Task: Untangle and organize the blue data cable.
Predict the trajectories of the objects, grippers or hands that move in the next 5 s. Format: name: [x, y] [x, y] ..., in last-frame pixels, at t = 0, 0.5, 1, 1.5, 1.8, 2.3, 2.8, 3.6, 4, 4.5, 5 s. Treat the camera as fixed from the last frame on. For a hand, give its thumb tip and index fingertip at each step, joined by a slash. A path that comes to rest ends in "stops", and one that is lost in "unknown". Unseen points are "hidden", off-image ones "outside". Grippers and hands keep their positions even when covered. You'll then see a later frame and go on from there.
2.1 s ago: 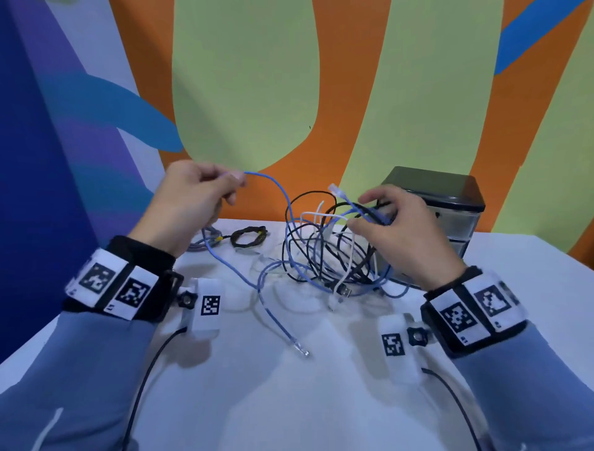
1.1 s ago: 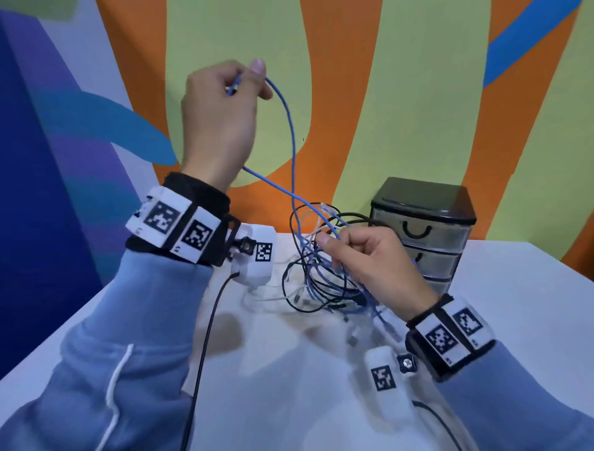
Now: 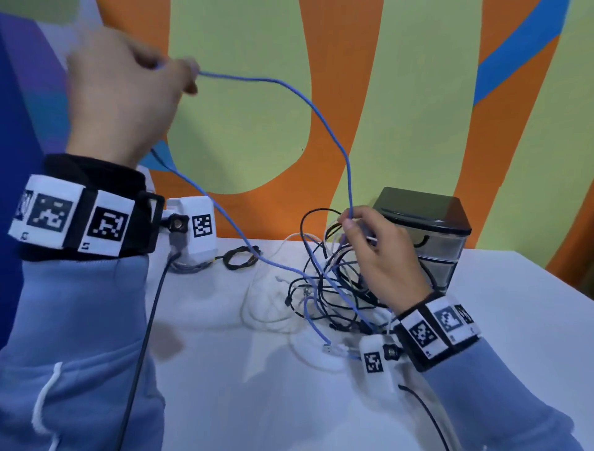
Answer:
blue data cable: [278, 84] [398, 97] [287, 145] [319, 346] [305, 322] [291, 118] [290, 125] [292, 106] [313, 110] [323, 114] [379, 189]
tangle of black, blue and white cables: [336, 284] [342, 288] [346, 290] [345, 302] [352, 302] [336, 296] [334, 301] [354, 320] stops
left hand: [195, 53]/[187, 78] [344, 122]/[387, 51] [238, 167]/[230, 176] [407, 183]/[398, 160] [367, 210]/[353, 217] [243, 2]/[252, 38] [242, 11]/[246, 45] [258, 45]/[252, 81] [291, 76]/[281, 100] [315, 115]/[298, 143] [377, 211]/[353, 222]
right hand: [348, 219]/[341, 222] [346, 227]/[341, 227] [374, 208]/[363, 213] [344, 230]/[336, 236] [354, 217]/[350, 224] [329, 252]/[329, 227] [340, 266]/[329, 209] [316, 136]/[315, 164] [339, 118]/[310, 140] [364, 106]/[328, 113] [400, 99]/[367, 112]

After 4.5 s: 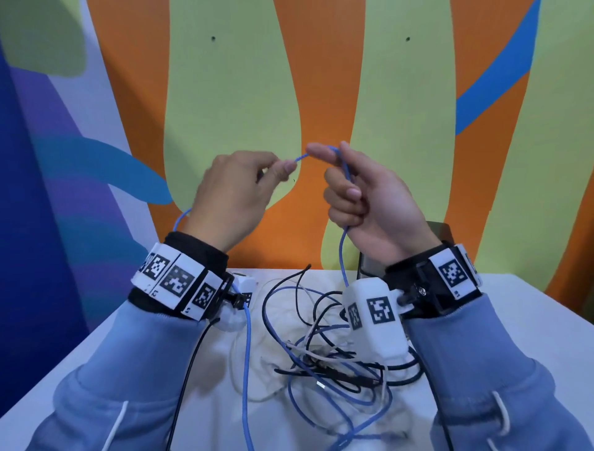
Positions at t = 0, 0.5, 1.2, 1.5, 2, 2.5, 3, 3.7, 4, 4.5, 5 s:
blue data cable: [304, 156] [361, 224] [317, 181] [357, 187] [319, 190] [361, 170] [327, 199] [335, 190] [328, 193] [330, 193] [331, 188]
left hand: [296, 157]/[284, 181] [359, 247]/[336, 257] [301, 155]/[303, 168] [338, 217]/[332, 228] [302, 148]/[282, 171] [342, 230]/[346, 220] [311, 180]/[304, 181] [315, 192]/[330, 175] [330, 195]/[317, 156] [327, 175]/[331, 177] [302, 181]/[326, 173]
right hand: [341, 149]/[308, 156] [375, 141]/[347, 152] [336, 151]/[297, 159] [369, 142]/[351, 135] [327, 173]/[303, 192] [374, 137]/[357, 131] [321, 186]/[300, 203] [350, 153]/[333, 175] [337, 157]/[336, 188] [347, 149]/[344, 186] [349, 154]/[348, 188]

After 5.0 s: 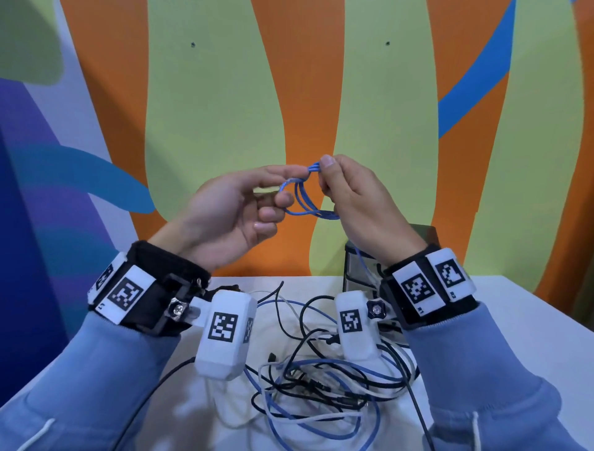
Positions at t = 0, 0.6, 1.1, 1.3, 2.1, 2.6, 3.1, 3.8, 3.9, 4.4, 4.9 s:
blue data cable: [309, 192] [309, 192] [303, 195] [312, 193] [295, 180] [332, 174] [353, 182] [324, 181] [319, 177] [296, 161] [289, 172]
left hand: [279, 185]/[304, 177] [279, 195]/[275, 218] [276, 188]/[285, 174] [283, 179]/[288, 149] [258, 145]/[274, 151] [275, 168]/[283, 164] [337, 202]/[330, 195] [335, 204]/[329, 186] [326, 195]/[326, 189] [285, 161]/[288, 167] [275, 173]/[270, 186]
right hand: [326, 157]/[327, 192] [315, 163]/[317, 196] [320, 163]/[314, 191] [328, 157]/[320, 190] [319, 171]/[317, 193] [360, 144]/[346, 144] [369, 147]/[343, 143] [329, 147]/[311, 149] [319, 149]/[304, 151] [337, 145]/[322, 155] [315, 156]/[304, 165]

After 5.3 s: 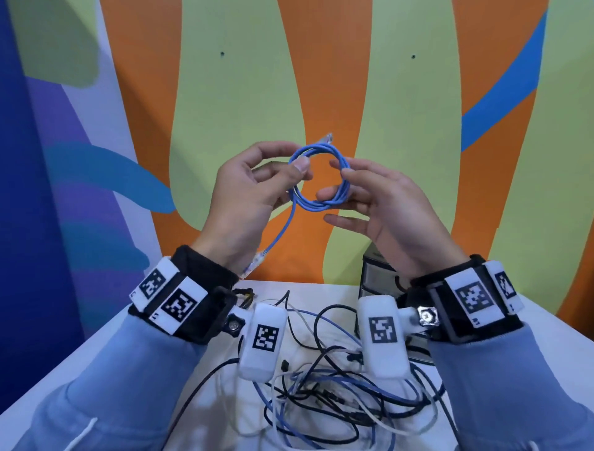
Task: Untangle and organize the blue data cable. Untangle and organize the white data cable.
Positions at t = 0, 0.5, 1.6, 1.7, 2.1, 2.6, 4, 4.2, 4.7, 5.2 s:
blue data cable: [318, 178] [333, 224] [331, 214] [335, 212] [346, 212] [343, 218] [214, 260] [171, 317] [158, 334] hidden
white data cable: [230, 414] [230, 414] [230, 414] [230, 414] [230, 414] [230, 414] [230, 414] [230, 414] [272, 291] [321, 254]
tangle of black, blue and white cables: [339, 386] [339, 386] [339, 386] [339, 386] [339, 386] [339, 386] [339, 386] [339, 386] [319, 423] [331, 408]
left hand: [302, 163]/[297, 155] [338, 216]/[329, 200] [313, 202]/[319, 169] [322, 200]/[315, 160] [333, 201]/[340, 173] [329, 236]/[343, 195] [202, 247]/[197, 251] [155, 310]/[146, 321] [232, 269]/[221, 279] [304, 244]/[303, 256]
right hand: [344, 172]/[333, 167] [345, 196]/[330, 203] [349, 191]/[325, 188] [347, 190]/[330, 187] [353, 182]/[342, 196] [344, 191]/[332, 192] [293, 276]/[277, 269] [299, 333]/[293, 308] [319, 300]/[325, 320] [330, 302]/[318, 296]

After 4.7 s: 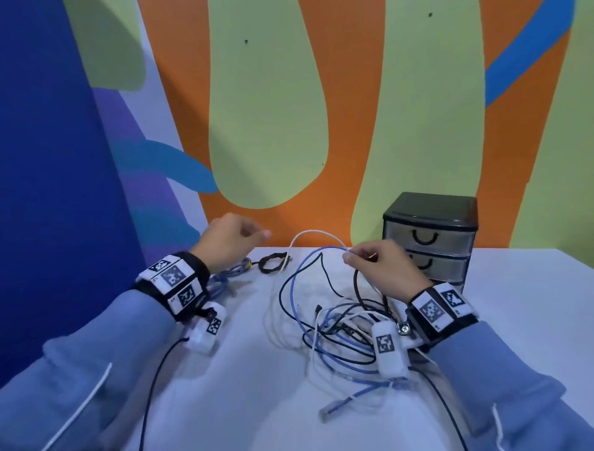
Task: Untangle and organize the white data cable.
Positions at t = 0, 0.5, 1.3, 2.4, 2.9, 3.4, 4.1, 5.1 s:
white data cable: [302, 234] [334, 201] [300, 212] [262, 184] [250, 194] [241, 200] [289, 279] [315, 210]
tangle of black, blue and white cables: [342, 327] [350, 321] [345, 317] [344, 325] [333, 325] [346, 340] [396, 309] [378, 312]
left hand: [270, 231]/[262, 240] [327, 204]/[327, 214] [260, 218]/[264, 213] [211, 192]/[218, 201] [217, 191]/[222, 199] [220, 194]/[225, 202] [287, 235]/[284, 223] [287, 197]/[298, 203]
right hand: [345, 253]/[351, 269] [353, 254]/[343, 249] [357, 248]/[363, 243] [364, 262]/[356, 247] [325, 263]/[329, 260] [300, 350]/[289, 332] [347, 292]/[360, 302] [377, 225]/[375, 229]

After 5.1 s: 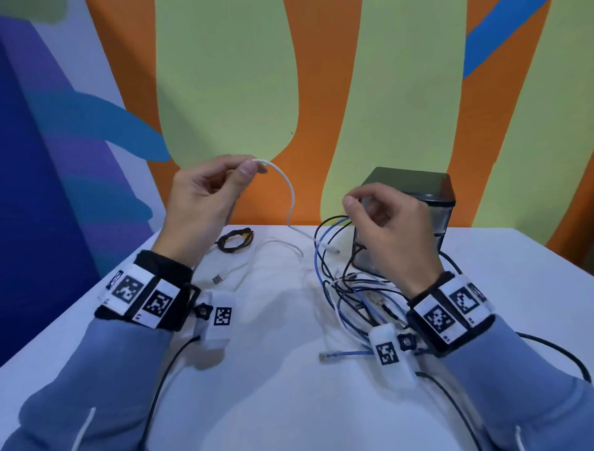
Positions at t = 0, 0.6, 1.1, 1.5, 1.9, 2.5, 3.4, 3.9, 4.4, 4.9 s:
white data cable: [278, 172] [291, 197] [298, 187] [350, 230] [300, 202] [347, 224] [356, 209] [334, 223] [310, 219] [322, 221]
left hand: [247, 162]/[260, 170] [268, 199]/[270, 208] [288, 208]/[301, 203] [349, 267]/[314, 278] [275, 182]/[265, 191] [337, 251]/[334, 261] [326, 244]/[328, 225] [335, 240]/[339, 233] [307, 228]/[306, 195] [295, 209]/[308, 211]
right hand: [351, 198]/[348, 203] [327, 193]/[321, 217] [331, 186]/[306, 194] [350, 182]/[330, 175] [321, 208]/[298, 225] [344, 195]/[330, 183] [359, 183]/[353, 165] [329, 208]/[309, 196] [312, 212]/[295, 214] [336, 193]/[329, 199]

